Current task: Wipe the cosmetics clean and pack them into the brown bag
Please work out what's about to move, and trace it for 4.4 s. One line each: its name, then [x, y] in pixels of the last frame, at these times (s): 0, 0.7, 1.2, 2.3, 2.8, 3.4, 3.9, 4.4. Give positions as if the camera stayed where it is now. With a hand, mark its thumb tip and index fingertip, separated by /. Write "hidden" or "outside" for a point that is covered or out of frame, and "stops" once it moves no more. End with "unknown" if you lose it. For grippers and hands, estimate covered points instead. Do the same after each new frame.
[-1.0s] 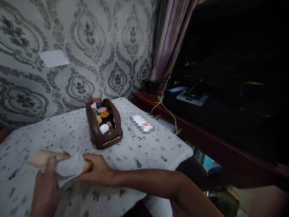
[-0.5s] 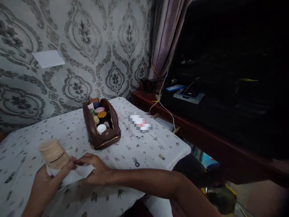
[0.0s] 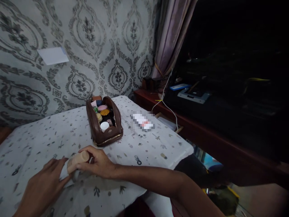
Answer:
beige cosmetic tube: [77, 162] [74, 165] [76, 167] [50, 171] [56, 148] [92, 127] [99, 111] [102, 108]
white wipe: [69, 171] [57, 174] [70, 171] [18, 184] [46, 176] [85, 164] [103, 122] [105, 123]
right hand: [74, 169]/[77, 155] [75, 166]/[77, 157] [78, 165]/[75, 162] [70, 172]/[76, 165] [91, 126]/[92, 131] [88, 127]/[85, 134] [99, 111]/[101, 112] unknown

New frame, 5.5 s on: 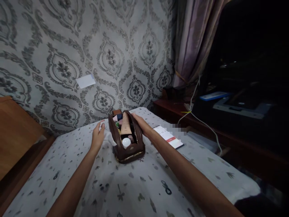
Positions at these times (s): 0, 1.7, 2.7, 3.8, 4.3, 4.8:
white wipe: [103, 130] [120, 154] [126, 158] [109, 162] [94, 162] [98, 164]
left hand: [105, 122]/[106, 121] [123, 140]/[118, 128] [130, 147]/[117, 128] [110, 147]/[108, 136] [93, 150]/[92, 151] [112, 131]/[114, 130]

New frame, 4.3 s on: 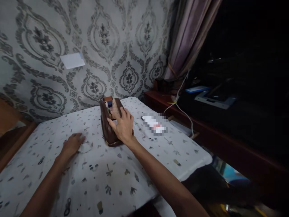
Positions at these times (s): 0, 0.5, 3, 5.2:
left hand: [84, 135]/[82, 136] [103, 116]/[106, 115] unknown
right hand: [107, 119]/[111, 112] [109, 118]/[111, 113] [108, 119]/[110, 111] [111, 127]/[114, 115]

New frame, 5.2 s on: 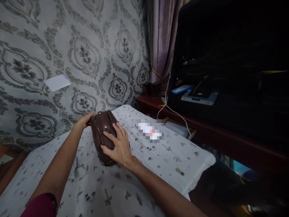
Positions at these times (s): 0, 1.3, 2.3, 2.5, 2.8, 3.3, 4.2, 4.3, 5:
right hand: [102, 145]/[104, 132] [106, 142]/[104, 132] [104, 144]/[104, 133] [104, 144]/[104, 133] [104, 144]/[104, 133] [106, 143]/[104, 135] [105, 144]/[105, 136] [104, 144]/[104, 136] [104, 144]/[103, 139]

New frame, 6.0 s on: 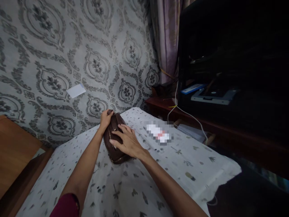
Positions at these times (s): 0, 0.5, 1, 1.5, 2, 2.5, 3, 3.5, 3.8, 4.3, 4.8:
left hand: [113, 112]/[112, 115] [113, 112]/[113, 115] [112, 112]/[112, 115] [113, 113]/[112, 115] [113, 112]/[112, 116] [112, 114]/[112, 115] [105, 116]/[103, 120] [105, 119]/[103, 121] [105, 120]/[104, 122] [117, 116]/[116, 118] [115, 114]/[114, 118]
right hand: [109, 141]/[112, 132] [111, 132]/[112, 127] [110, 132]/[112, 125] [108, 135]/[113, 126] [109, 142]/[113, 130] [109, 141]/[113, 130] [109, 142]/[111, 134] [110, 141]/[110, 134] [109, 141]/[111, 133] [110, 141]/[112, 133] [110, 141]/[113, 130]

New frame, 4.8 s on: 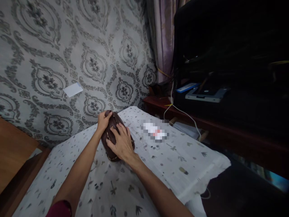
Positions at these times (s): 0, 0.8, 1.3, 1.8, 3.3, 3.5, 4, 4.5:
left hand: [112, 112]/[111, 116] [105, 117]/[103, 120] [103, 120]/[100, 123] [105, 120]/[105, 120] [113, 117]/[113, 119] [107, 119]/[106, 120] [103, 121]/[100, 126] [105, 124]/[105, 125]

